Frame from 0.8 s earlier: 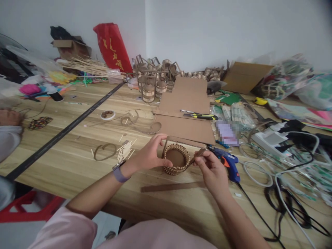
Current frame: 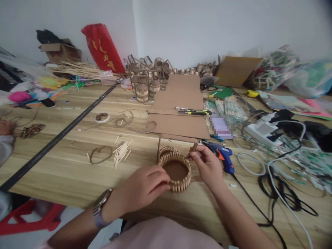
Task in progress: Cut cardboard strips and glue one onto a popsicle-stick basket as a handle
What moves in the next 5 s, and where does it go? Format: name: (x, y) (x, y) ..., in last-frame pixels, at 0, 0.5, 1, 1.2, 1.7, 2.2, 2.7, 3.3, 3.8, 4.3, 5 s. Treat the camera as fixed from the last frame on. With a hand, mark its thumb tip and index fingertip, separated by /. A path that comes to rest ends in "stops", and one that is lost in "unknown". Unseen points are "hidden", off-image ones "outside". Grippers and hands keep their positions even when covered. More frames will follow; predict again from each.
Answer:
round popsicle-stick basket: (175, 172) (135, 148) stops
round popsicle-stick basket: (168, 153) (168, 153) (170, 155) (171, 155) (170, 154) (170, 154) (171, 154) (171, 153) (174, 152) (181, 150) (179, 150)
folded brown cardboard strip: (194, 147) (191, 148) (192, 148) (193, 147) (192, 147) (190, 145) (189, 147) (191, 147) (191, 144) (203, 141) (206, 136)
left hand: (168, 185)/(168, 185) (132, 157)/(132, 158) (183, 167)/(177, 164) (185, 166)/(176, 160) (182, 164)/(177, 163) (180, 164)/(177, 164) (179, 164)/(176, 166) (179, 165)/(176, 165) (182, 166)/(178, 164) stops
right hand: (190, 152)/(191, 151) (188, 152)/(189, 152) (188, 152)/(190, 152) (189, 153)/(190, 152) (188, 153)/(190, 153) (219, 159)/(215, 157) (239, 175)/(230, 167) (233, 169)/(229, 164) (211, 162)/(207, 159) (201, 158)/(195, 154) (185, 161)/(184, 165)

